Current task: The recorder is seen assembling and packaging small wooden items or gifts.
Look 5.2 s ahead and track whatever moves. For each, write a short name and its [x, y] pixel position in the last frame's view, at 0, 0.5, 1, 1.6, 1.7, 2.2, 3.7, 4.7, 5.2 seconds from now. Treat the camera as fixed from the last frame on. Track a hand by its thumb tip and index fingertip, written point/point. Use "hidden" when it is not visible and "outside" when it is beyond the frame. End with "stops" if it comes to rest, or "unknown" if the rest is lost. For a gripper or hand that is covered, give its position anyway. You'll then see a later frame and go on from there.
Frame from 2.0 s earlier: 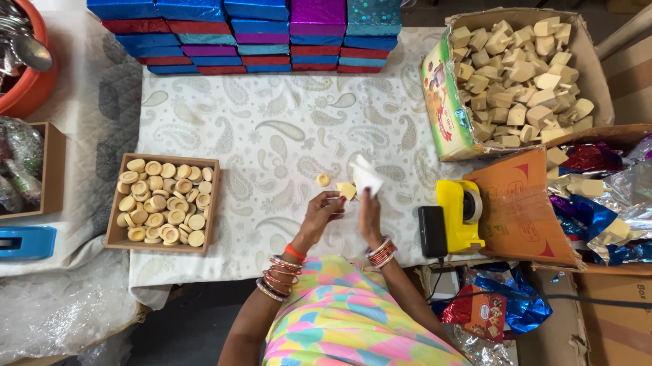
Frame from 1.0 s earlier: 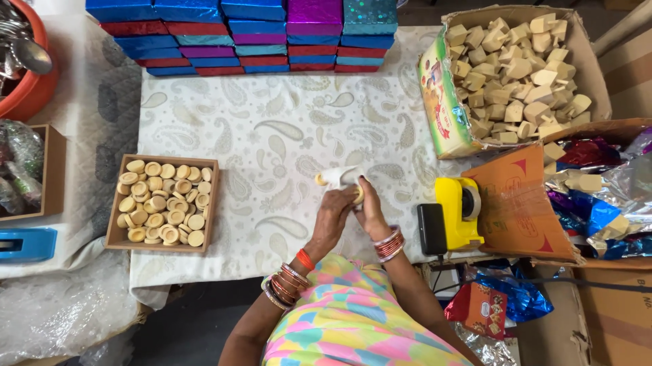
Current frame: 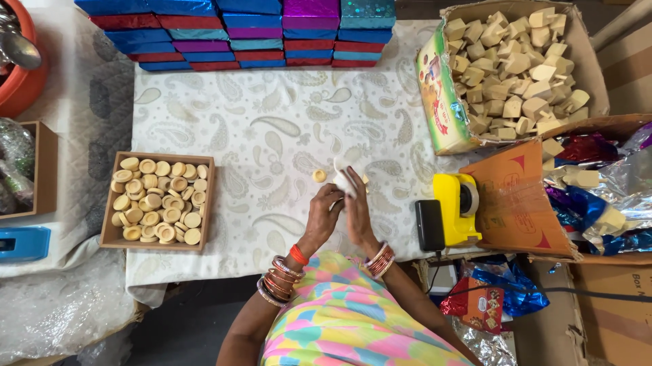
white tissue: [343, 182] [339, 181] [351, 174] [341, 177] [342, 179] [341, 178] [340, 187] [351, 186] [348, 198]
round wooden disc: hidden hidden hidden hidden hidden hidden hidden [337, 183] [331, 199]
left hand: [344, 201]/[348, 190] [340, 199]/[342, 187] [344, 200]/[348, 188] [343, 198]/[347, 188] [344, 200]/[348, 191] [346, 203]/[346, 190] [332, 188]/[336, 186] [337, 190]/[335, 180] [328, 188]/[334, 197]
right hand: [352, 192]/[346, 175] [347, 190]/[347, 170] [351, 190]/[353, 172] [350, 194]/[350, 173] [352, 194]/[350, 172] [357, 189]/[349, 177] [351, 200]/[343, 190] [349, 196]/[346, 184] [356, 208]/[341, 198]

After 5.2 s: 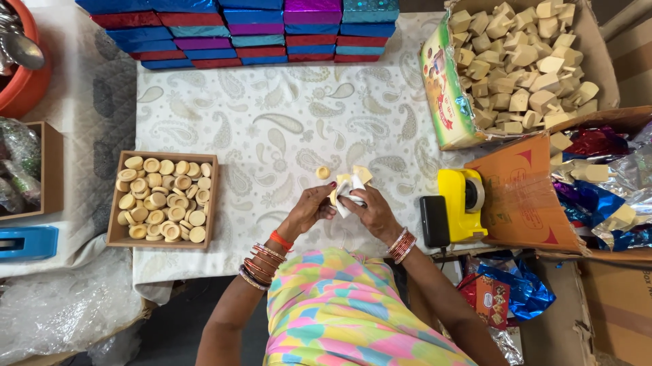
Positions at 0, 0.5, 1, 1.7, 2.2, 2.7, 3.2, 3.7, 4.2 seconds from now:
white tissue: [349, 197] [354, 200] [343, 193] [342, 200] [351, 212] [394, 196] [429, 208] stops
round wooden disc: [333, 197] [345, 189] [336, 196] [332, 201] [340, 198] [321, 207] [342, 197] stops
silver and red foil sheet: [499, 338] [499, 338] [499, 338] [499, 338] [499, 338] [499, 338] [499, 338] [499, 338] [578, 352]
orange and red box lid: [492, 301] [492, 301] [492, 301] [492, 301] [492, 301] [492, 301] [492, 301] [492, 301] [569, 314]
left hand: [331, 185]/[337, 194] [340, 198]/[345, 184] [332, 180]/[337, 200] [333, 187]/[336, 201] [340, 205]/[339, 193] [317, 206]/[320, 199] [319, 204]/[321, 196] [319, 201]/[323, 195] [325, 198]/[328, 193]
right hand: [359, 205]/[344, 196] [355, 193]/[348, 185] [357, 202]/[342, 193] [353, 206]/[341, 199] [351, 206]/[343, 205] [385, 204]/[396, 199] [396, 237]/[422, 232] [489, 274]/[504, 288] [483, 308]/[490, 322]

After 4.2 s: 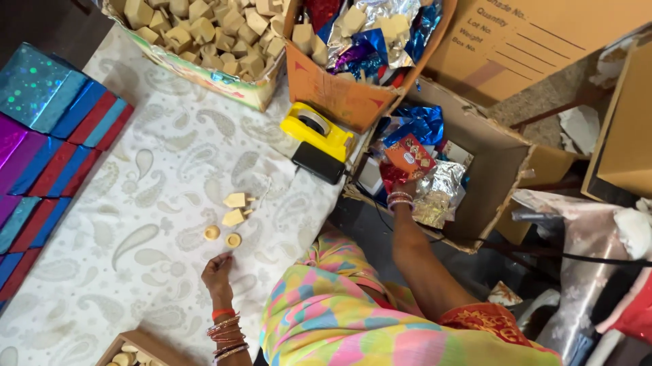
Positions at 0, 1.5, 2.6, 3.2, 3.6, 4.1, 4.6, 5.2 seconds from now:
silver and red foil sheet: [433, 190] [181, 212] [133, 345] [129, 313] [129, 313] [206, 261] [211, 254] [211, 254]
orange and red box lid: [410, 158] [188, 231] [167, 345] [183, 309] [185, 270] [160, 265] [157, 243] [166, 301]
left hand: [229, 259]/[225, 253] [184, 260]/[205, 253] [200, 347]/[200, 328] [197, 331]/[196, 334] [204, 287]/[197, 288] [218, 282]/[198, 285] [197, 264]/[185, 268] [190, 291]/[190, 271]
right hand: [401, 169]/[415, 169] [236, 223]/[231, 217] [219, 239]/[189, 233] [218, 219]/[200, 213] [202, 230]/[174, 217] [235, 255]/[182, 238] [208, 205]/[205, 211] [211, 222]/[204, 225]

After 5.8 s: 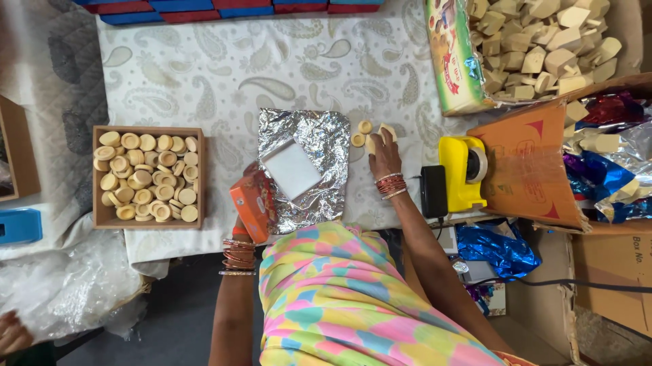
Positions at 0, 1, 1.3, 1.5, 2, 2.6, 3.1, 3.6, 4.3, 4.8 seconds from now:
wooden spinning top: [371, 144] [306, 165] [304, 165] [305, 165] [313, 157] stops
wooden spinning top: [388, 132] [388, 132] [388, 132] [388, 132] [386, 133] [336, 174] [327, 185] stops
orange and red box lid: [254, 205] [285, 203] [286, 203] [286, 203] [274, 205] [275, 204] [282, 204] [283, 203] [288, 204] [280, 197]
small white box tray: [292, 170] [292, 170] [292, 170] [292, 170] [292, 170] [292, 170] [292, 170] [292, 170] [333, 162] [330, 165]
left hand: [252, 186]/[261, 174] [286, 179]/[291, 164] [290, 188]/[291, 161] [290, 188]/[293, 161] [268, 183]/[287, 175] [269, 181]/[289, 174] [273, 180]/[298, 175] [270, 178]/[300, 176] [273, 173]/[307, 176] [274, 174]/[292, 169]
right hand: [371, 156]/[373, 134] [310, 178]/[311, 165] [312, 181]/[313, 168] [311, 181]/[312, 168] [380, 139]/[394, 118] [346, 173]/[332, 163] [340, 183]/[323, 173] [340, 180]/[327, 171] [340, 172]/[337, 160] [353, 163]/[356, 147]

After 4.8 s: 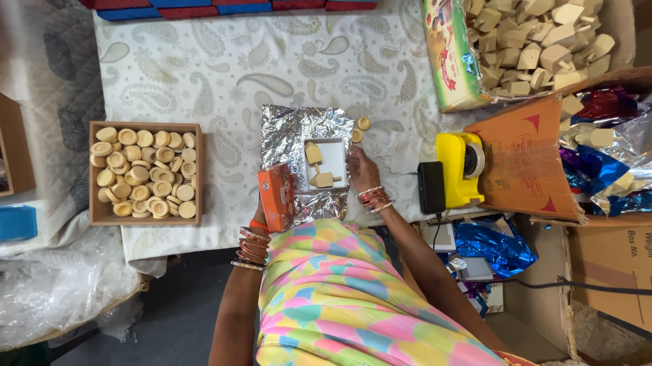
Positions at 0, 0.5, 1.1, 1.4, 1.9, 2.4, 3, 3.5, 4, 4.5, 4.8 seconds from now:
round wooden disc: [357, 135] [355, 136] [332, 153] stops
round wooden disc: [363, 123] [363, 123] [363, 123] [359, 128] [352, 135] hidden hidden hidden hidden hidden hidden
orange and red box lid: [276, 197] [273, 204] [271, 206] [269, 206] [267, 205] [267, 204] [303, 184] [344, 154] stops
left hand: [270, 174]/[288, 169] [265, 182]/[282, 176] [266, 185]/[280, 179] [263, 186]/[279, 181] [262, 185]/[279, 180] [265, 183]/[279, 179] [275, 166]/[273, 167] [129, 234]/[120, 234] [119, 222]/[114, 226] [164, 247]/[168, 253] [173, 243]/[175, 252]
right hand: [349, 162]/[351, 146] [357, 149]/[353, 128] [334, 162]/[328, 139] [356, 136]/[352, 116] [347, 145]/[352, 123] [332, 163]/[322, 148] [314, 175]/[313, 151] [353, 147]/[355, 136] [353, 151]/[356, 143] stops

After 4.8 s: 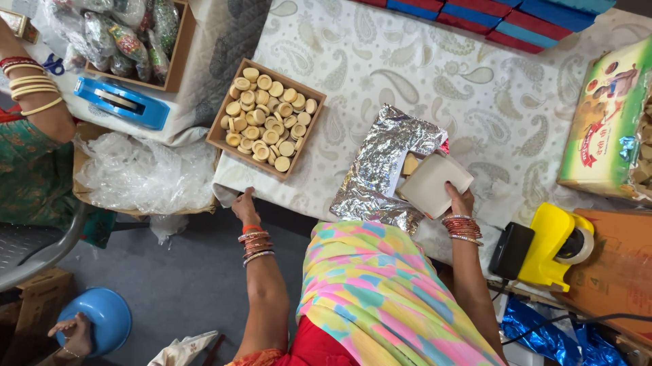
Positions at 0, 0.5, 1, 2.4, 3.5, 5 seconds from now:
silver and red foil sheet: [389, 168] [389, 168] [389, 168] [389, 168] [389, 168] [337, 87]
orange and red box lid: [436, 184] [455, 184] [449, 150] [421, 184] [432, 178] [426, 175]
small white box tray: [409, 173] [409, 173] [409, 173] hidden hidden [419, 184]
left hand: [252, 188]/[248, 196] [244, 177]/[233, 178] [391, 165]/[398, 164] [403, 192]/[397, 180] [406, 187]/[405, 183] [353, 120]/[366, 96]
right hand: [447, 183]/[452, 176] [470, 188]/[474, 184] [459, 164]/[468, 158] [433, 202]/[447, 187] [435, 203]/[436, 194] [447, 193]/[446, 188]

